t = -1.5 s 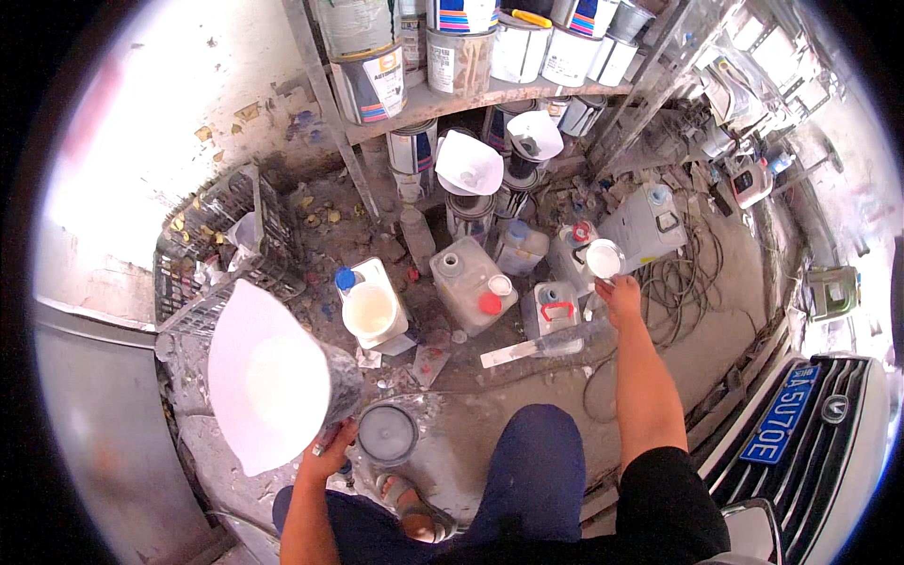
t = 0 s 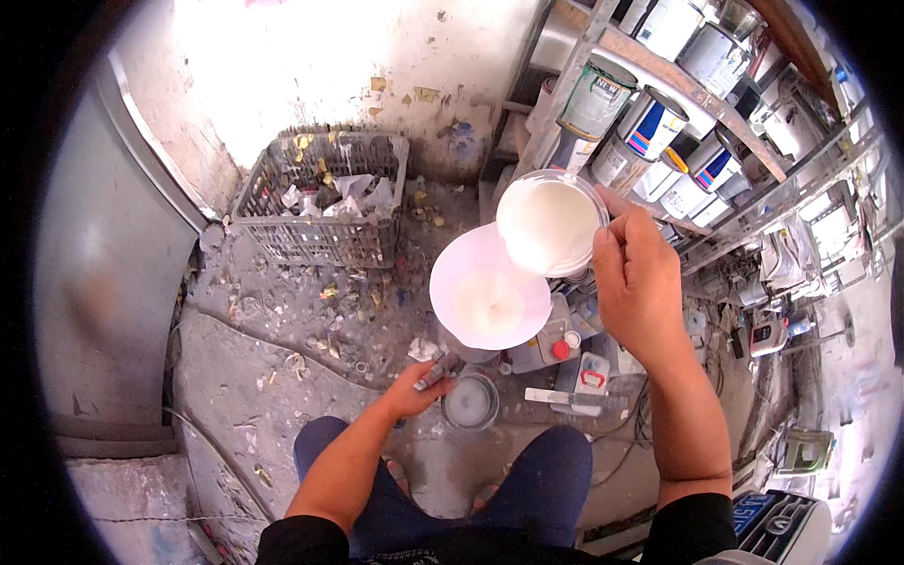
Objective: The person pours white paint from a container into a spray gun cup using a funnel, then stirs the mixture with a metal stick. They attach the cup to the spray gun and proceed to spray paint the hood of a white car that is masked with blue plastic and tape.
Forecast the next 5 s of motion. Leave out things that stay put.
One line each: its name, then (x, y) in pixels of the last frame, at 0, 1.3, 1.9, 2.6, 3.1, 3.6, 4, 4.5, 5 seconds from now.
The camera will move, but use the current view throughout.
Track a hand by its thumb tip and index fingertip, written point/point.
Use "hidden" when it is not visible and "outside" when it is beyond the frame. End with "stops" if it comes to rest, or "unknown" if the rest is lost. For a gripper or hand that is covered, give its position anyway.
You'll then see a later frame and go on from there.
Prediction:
spray gun with paint cup: (459, 352) (462, 351) (464, 351) (466, 352) (465, 352) (467, 352) (465, 354) (455, 355) (432, 353)
white paper funnel: (487, 290) (487, 290) (487, 290) (490, 291) (490, 291) (491, 291) (489, 289) (454, 285) (373, 309)
small clear plastic cup of white paint: (549, 223) (537, 218) (542, 219) (545, 218) (540, 221) (544, 225) (569, 219) (641, 256) (645, 351)
left hand: (453, 385)/(450, 378) (451, 383)/(447, 377) (451, 382)/(449, 377) (454, 383)/(448, 379) (453, 383)/(450, 378) (455, 382)/(450, 379) (454, 384)/(449, 381) (445, 384)/(441, 379) (430, 397)/(423, 395)
right hand: (604, 239)/(614, 237) (593, 230)/(608, 234) (594, 238)/(610, 230) (596, 236)/(611, 233) (588, 249)/(603, 251) (589, 256)/(607, 259) (617, 236)/(616, 248) (686, 270)/(672, 269) (654, 367)/(651, 366)

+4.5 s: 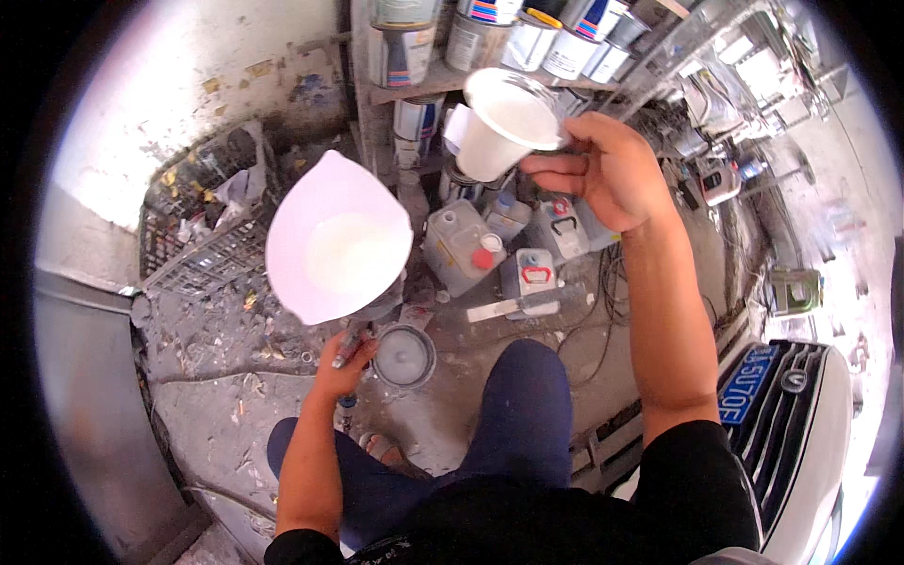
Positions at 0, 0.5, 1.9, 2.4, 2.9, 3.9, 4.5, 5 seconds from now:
spray gun with paint cup: (370, 311) (346, 319) (363, 287) (363, 272) (361, 267) (332, 288) (330, 279) (258, 324)
white paper funnel: (339, 240) (270, 303) (282, 194) (245, 194) (269, 181) (609, 195) (582, 226) (582, 226)
small clear plastic cup of white paint: (506, 123) (585, 230) (581, 229) (581, 229) (581, 229) (581, 229) hidden hidden
left hand: (371, 345)/(367, 341) (361, 365)/(356, 365) (377, 346)/(374, 337) (373, 341)/(369, 331) (374, 340)/(369, 335) (372, 356)/(367, 349) (368, 356)/(361, 351) (331, 365)/(329, 373)
right hand: (573, 120)/(556, 125) (601, 244)/(598, 243) (416, 266)/(415, 241) (421, 260)/(417, 234) (467, 245)/(459, 229) (605, 225)/(607, 227) (457, 329)/(451, 337) (556, 293)/(556, 299)

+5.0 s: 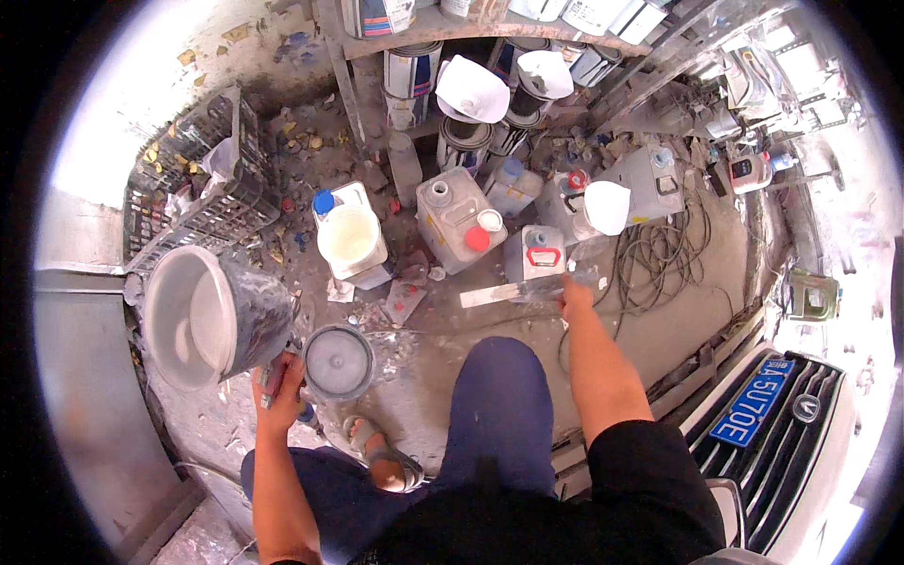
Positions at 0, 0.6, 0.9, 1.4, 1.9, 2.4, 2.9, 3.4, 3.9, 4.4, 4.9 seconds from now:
spray gun with paint cup: (219, 319) (272, 294) (301, 258) (319, 255) (325, 249) (320, 248) (324, 245) (324, 246) (324, 246) (330, 243) (333, 239)
flat metal stirring stick: (523, 288) (551, 275) (617, 235) (179, 136) (114, 189) (177, 170) (207, 177) (223, 179) (205, 197) (204, 171) (182, 152)
left hand: (298, 362)/(296, 370) (315, 362)/(314, 363) (325, 339)/(322, 338) (324, 339)/(316, 332) (326, 335)/(320, 333) (322, 334)/(316, 333) (323, 332)/(317, 326) (325, 332)/(319, 329) (324, 333)/(319, 329) (329, 331)/(324, 329) (331, 328)/(325, 327)
right hand: (564, 275)/(564, 282) (608, 280)/(603, 280) (727, 232)/(721, 232) (198, 69)/outside (112, 215)/(120, 150) (169, 194)/(199, 136) (203, 185)/(222, 134) (219, 177)/(243, 127) (193, 174)/(231, 127) (204, 145)/(239, 97) (179, 128)/(217, 80)

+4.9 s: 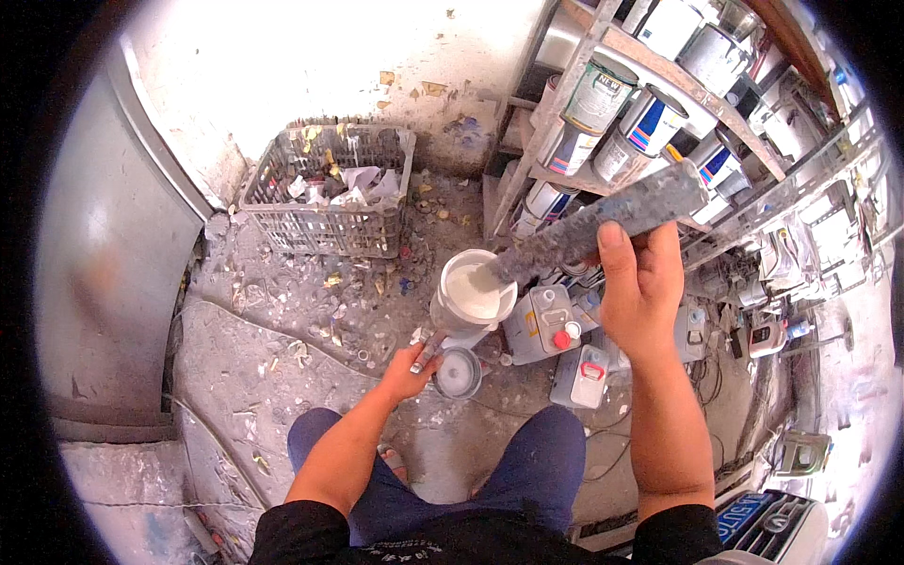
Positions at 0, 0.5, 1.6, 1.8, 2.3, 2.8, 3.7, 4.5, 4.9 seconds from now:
spray gun with paint cup: (470, 297) (475, 295) (472, 294) (474, 292) (476, 293) (491, 287) (594, 305) (603, 325) (576, 332)
flat metal stirring stick: (590, 230) (602, 226) (582, 259) (599, 222) (588, 233) (613, 262) (739, 304) (750, 337) (711, 338)
left hand: (439, 359)/(429, 356) (444, 358)/(432, 356) (440, 357)/(431, 354) (442, 356)/(432, 352) (445, 356)/(436, 349) (452, 355)/(445, 349) (528, 368)/(523, 356) (528, 379)/(519, 369) (515, 383)/(506, 373)
right hand: (606, 228)/(612, 218) (612, 227)/(617, 215) (594, 259)/(600, 246) (611, 227)/(618, 219) (603, 233)/(609, 230) (713, 260)/(710, 255) (815, 347)/(817, 333) (837, 374)/(838, 362) (717, 346)/(721, 322)

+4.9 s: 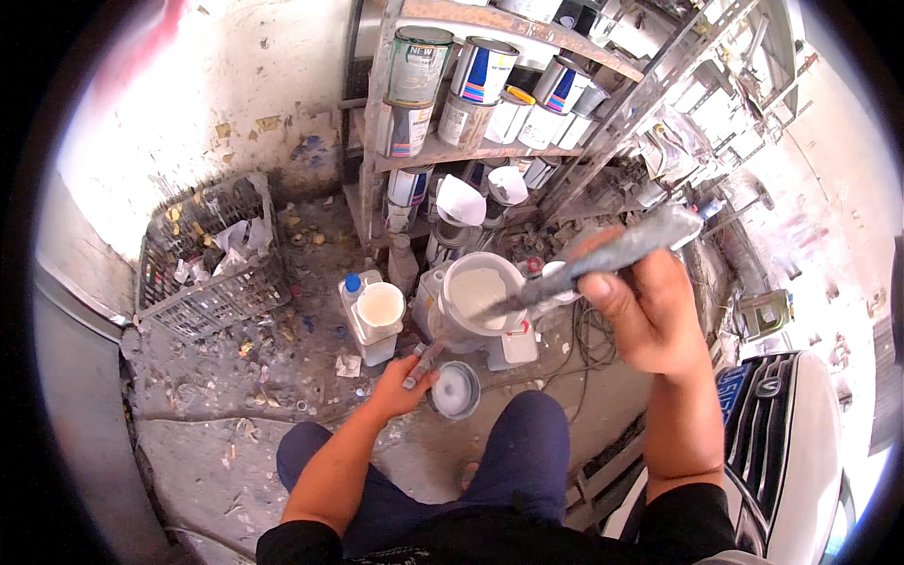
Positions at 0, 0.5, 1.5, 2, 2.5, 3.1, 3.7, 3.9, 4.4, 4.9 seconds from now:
spray gun with paint cup: (476, 301) (466, 309) (453, 306) (448, 303) (450, 300) (448, 297) (472, 295) (476, 299) (469, 299) (467, 297)
flat metal stirring stick: (590, 263) (569, 251) (583, 234) (587, 240) (598, 238) (585, 239) (580, 260) (570, 272) (598, 271) (585, 261)
left hand: (439, 374)/(428, 368) (429, 378)/(422, 373) (423, 372)/(420, 360) (416, 370)/(408, 365) (419, 370)/(413, 360) (418, 370)/(413, 359) (434, 363)/(421, 364) stops
right hand: (599, 269)/(596, 242) (563, 260)/(562, 238) (593, 229)/(598, 216) (629, 228)/(624, 216) (704, 220)/(700, 207) (684, 221)/(681, 213) (662, 251)/(658, 254) (650, 262)/(647, 265) (671, 259)/(668, 260) (661, 241)/(658, 243)

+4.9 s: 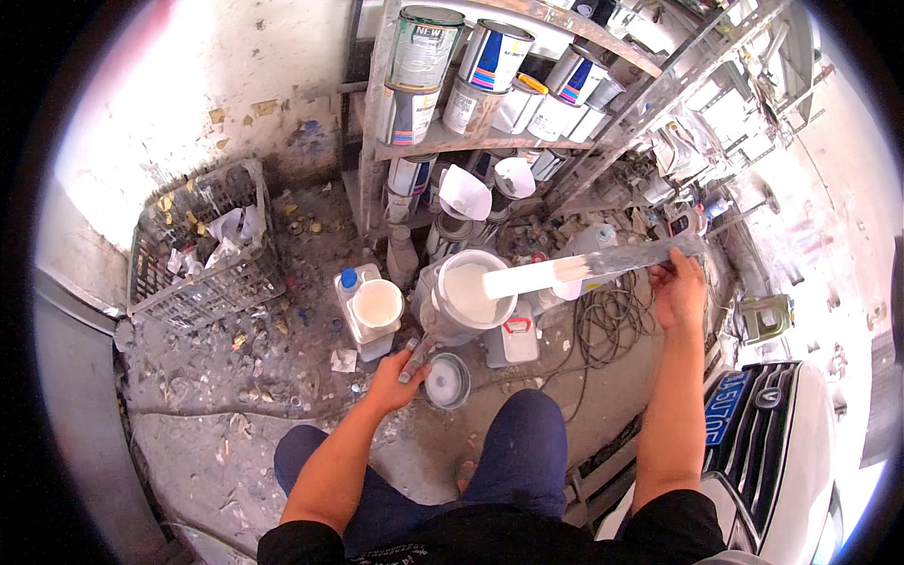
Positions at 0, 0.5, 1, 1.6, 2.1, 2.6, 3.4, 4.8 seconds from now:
spray gun with paint cup: (466, 297) (465, 296) (457, 302) (402, 318) (289, 379) (284, 378) (142, 449) hidden
flat metal stirring stick: (593, 264) (588, 270) (583, 296) (541, 343) (507, 353) (505, 350) (505, 350) hidden
left hand: (428, 367)/(418, 366) (430, 368)/(419, 365) (424, 371)/(420, 360) (404, 383)/(402, 377) (365, 405)/(363, 401) (349, 426)/(345, 419) (192, 534)/(185, 525) unknown
right hand: (675, 249)/(671, 249) (683, 259)/(676, 248) (655, 290)/(652, 280) (587, 339)/(583, 341) (545, 343)/(544, 350) (458, 360)/(419, 388) unknown

